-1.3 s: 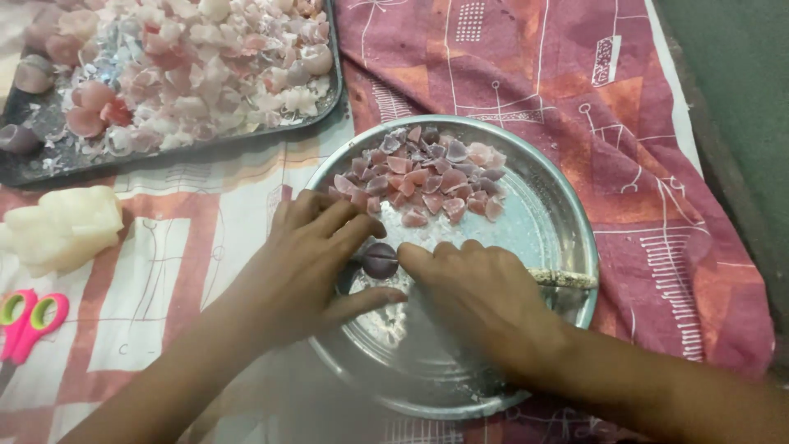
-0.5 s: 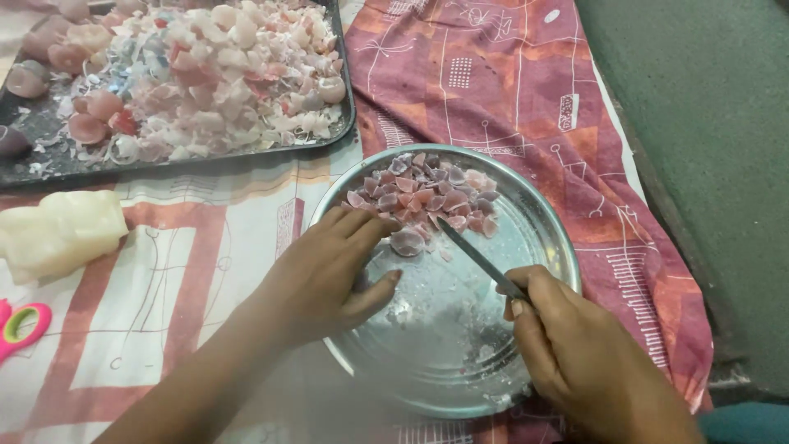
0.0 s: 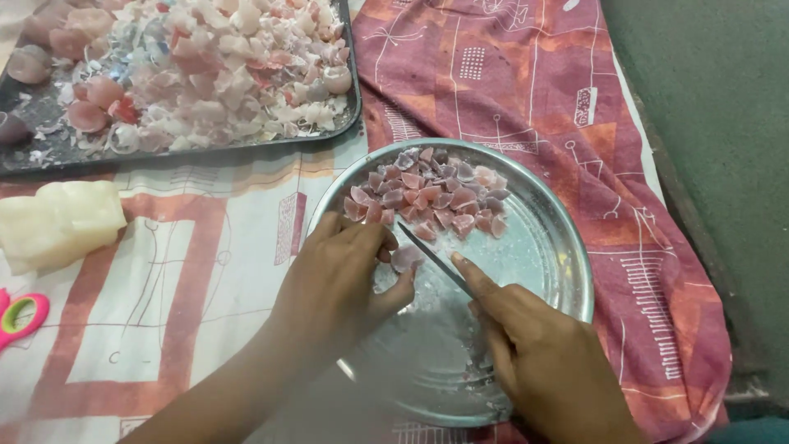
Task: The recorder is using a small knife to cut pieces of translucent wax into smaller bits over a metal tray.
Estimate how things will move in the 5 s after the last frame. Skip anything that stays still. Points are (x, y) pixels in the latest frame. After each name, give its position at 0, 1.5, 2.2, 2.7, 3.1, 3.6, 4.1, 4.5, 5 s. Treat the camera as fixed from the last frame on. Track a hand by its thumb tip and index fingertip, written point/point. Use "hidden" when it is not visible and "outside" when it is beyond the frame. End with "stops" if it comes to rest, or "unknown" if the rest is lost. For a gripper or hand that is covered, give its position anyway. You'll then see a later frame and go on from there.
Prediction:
small knife with pale handle: (454, 276) (450, 272) (447, 270) (450, 278) (439, 272) (448, 275) (445, 272) (457, 254) (471, 244)
purple wax shell: (406, 258) (404, 254) (402, 260) (408, 255) (405, 257) (409, 255) (407, 253) (399, 243) (369, 281)
left hand: (405, 274)/(386, 241) (407, 268)/(383, 249) (404, 272)/(381, 259) (412, 270)/(385, 258) (411, 271)/(384, 258) (413, 270)/(388, 256) (413, 270)/(389, 259) (409, 259)/(396, 227) (376, 298)/(363, 272)
right hand: (482, 321)/(463, 264) (491, 321)/(472, 275) (493, 317)/(467, 272) (489, 329)/(470, 282) (499, 322)/(463, 275) (490, 326)/(470, 280) (493, 319)/(462, 271) (492, 296)/(468, 249) (492, 271)/(493, 252)

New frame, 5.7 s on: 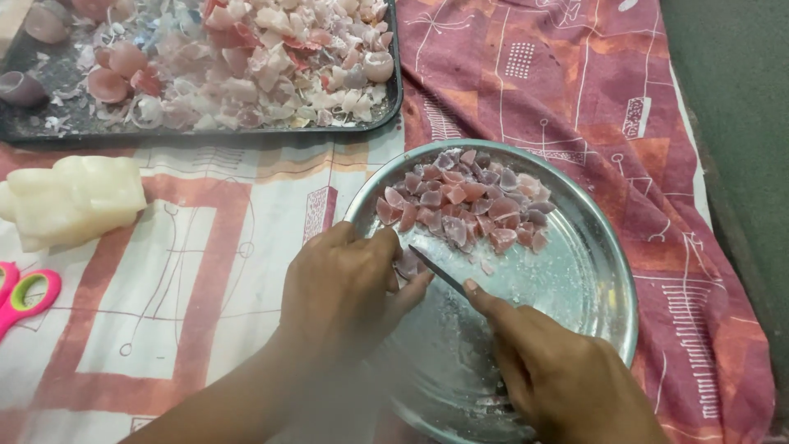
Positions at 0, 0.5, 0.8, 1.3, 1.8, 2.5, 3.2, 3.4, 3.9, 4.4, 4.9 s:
small knife with pale handle: (451, 282) (438, 280) (457, 268) (449, 278) (439, 277) (444, 274) (460, 294) (448, 306) (465, 289) (429, 286) (437, 289)
left hand: (422, 281)/(389, 269) (421, 286)/(393, 275) (406, 288)/(394, 262) (416, 280)/(402, 253) (418, 282)/(391, 260) (407, 276)/(407, 225) (415, 297)/(403, 257) (415, 275)/(394, 241) (407, 274)/(391, 260) (408, 290)/(390, 282) (406, 289)/(385, 279)
right hand: (494, 343)/(474, 291) (509, 340)/(466, 284) (504, 332)/(479, 272) (494, 343)/(473, 290) (498, 343)/(463, 282) (488, 339)/(466, 286) (499, 356)/(476, 298) (496, 371)/(472, 308) (507, 354)/(487, 296) (476, 353)/(451, 298) (483, 353)/(462, 298)

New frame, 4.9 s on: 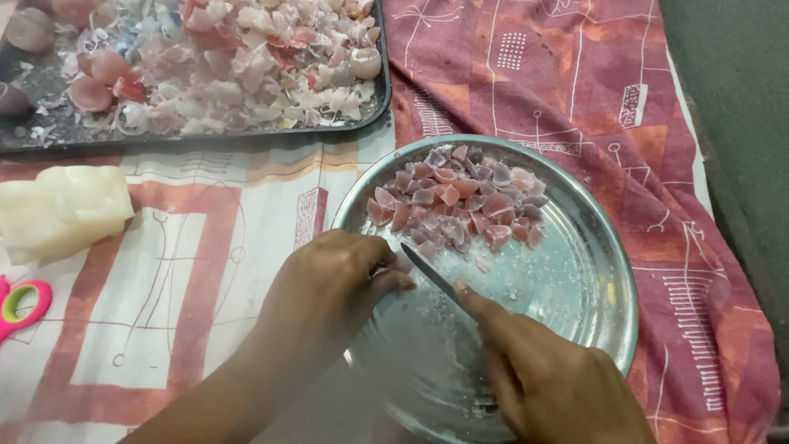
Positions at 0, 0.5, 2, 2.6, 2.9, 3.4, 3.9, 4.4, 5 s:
small knife with pale handle: (441, 284) (433, 278) (432, 272) (440, 256) (435, 239) (418, 269) (419, 277) (461, 264) (448, 285)
pink wax shell: (90, 95) (90, 95) (90, 95) (90, 95) (90, 95) (56, 92) (37, 91) (214, 174) (423, 273)
left hand: (408, 283)/(387, 273) (407, 281)/(392, 272) (395, 269)/(390, 266) (353, 253)/(387, 201) (346, 255)/(377, 206) (52, 103)/(32, 94) (38, 96)/(42, 82) (410, 304)/(412, 288) (413, 364)/(423, 283)
right hand: (489, 349)/(467, 293) (488, 349)/(459, 291) (496, 335)/(461, 277) (494, 296)/(449, 251) (508, 268)/(454, 241) (475, 303)/(428, 261) (480, 304)/(428, 264) (501, 302)/(481, 257) (500, 338)/(478, 287)

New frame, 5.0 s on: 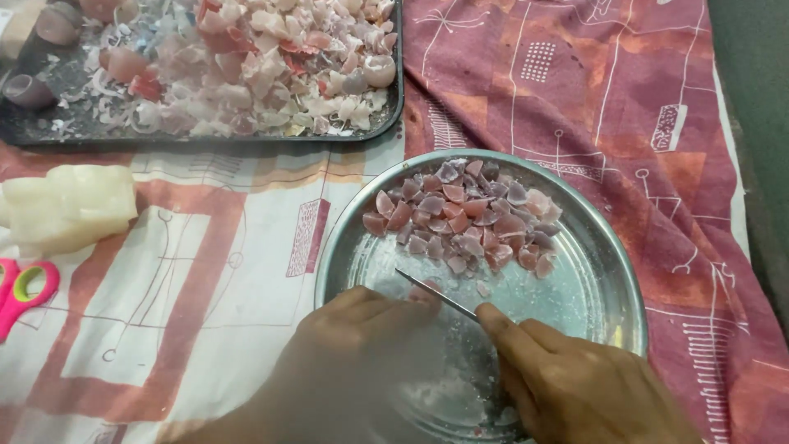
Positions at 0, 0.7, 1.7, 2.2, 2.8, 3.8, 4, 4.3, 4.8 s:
small knife with pale handle: (457, 307) (447, 314) (442, 327) (446, 325) (504, 320) (449, 295) (456, 299) (481, 323) (476, 322)
pink wax shell: (424, 294) (429, 302) hidden hidden (426, 302) (429, 347) stops
left hand: (409, 385)/(427, 303) (415, 399)/(430, 323) (450, 247)/(450, 172) (452, 234)/(440, 173) (435, 305)/(410, 287) (441, 307)/(425, 303) (432, 313)/(420, 308) (431, 303)/(422, 310) (440, 340)/(425, 247)
right hand: (507, 369)/(489, 313) (518, 375)/(480, 317) (497, 359)/(480, 339) (494, 358)/(483, 337) (546, 387)/(524, 307) (515, 385)/(470, 305) (504, 375)/(481, 305) (511, 368)/(519, 350) (504, 369)/(513, 352)

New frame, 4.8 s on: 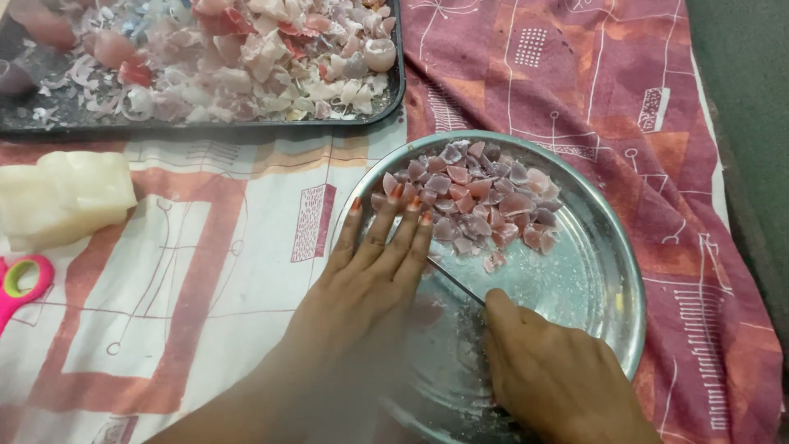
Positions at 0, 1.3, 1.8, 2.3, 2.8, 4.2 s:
small knife with pale handle: (469, 292) (506, 240) (503, 255) (494, 289) (507, 289) (496, 328)
pink wax shell: (423, 313) (423, 313) (423, 309) (425, 289) (423, 274) (411, 290)
left hand: (437, 306)/(419, 219) (415, 243)/(410, 221) (434, 331)/(412, 325) (432, 290)/(409, 280) (424, 275)/(407, 274) (421, 289)/(387, 280)
right hand: (497, 333)/(505, 317) (536, 265)/(543, 252) (536, 286)/(543, 283) (533, 358)/(526, 303) (526, 350)/(531, 338) (526, 376)/(540, 367)

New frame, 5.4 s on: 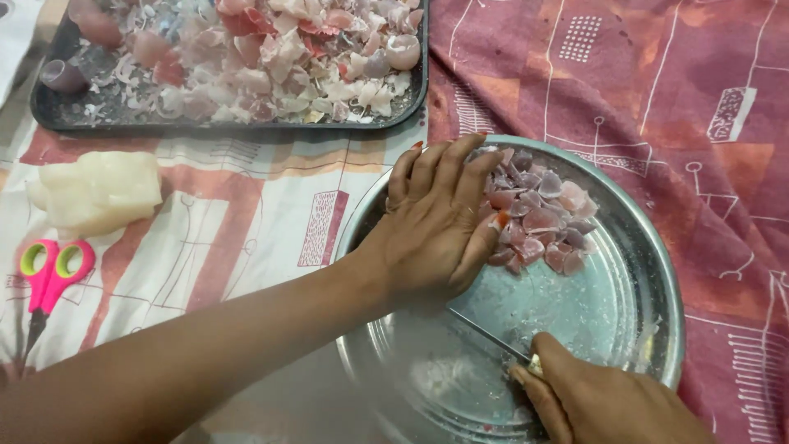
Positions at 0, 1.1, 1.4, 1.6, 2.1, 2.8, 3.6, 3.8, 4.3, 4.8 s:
small knife with pale handle: (505, 347) (520, 326) (510, 327) (505, 324) (496, 317) (493, 325) (519, 309) (542, 290) (541, 280) (536, 328)
pink wax shell: hidden (437, 307) (430, 293) (435, 288) (431, 290) (433, 293) (435, 296) (435, 285) (439, 271) (439, 286)
left hand: (490, 227)/(496, 151) (443, 343)/(405, 303) (432, 300)/(406, 283) (412, 296)/(396, 279) (492, 186)/(462, 121) (482, 216)/(475, 149) (437, 294)/(401, 221) (441, 317)/(418, 241) (440, 286)/(440, 263) (445, 294)/(421, 272)
right hand: (526, 381)/(546, 360) (552, 372)/(576, 368) (540, 371)/(563, 367) (538, 368)/(562, 367) (524, 353)/(549, 350) (508, 356)/(535, 347) (539, 358)/(560, 358) (547, 342)/(574, 347) (552, 334)/(561, 341) (571, 377)/(574, 357)

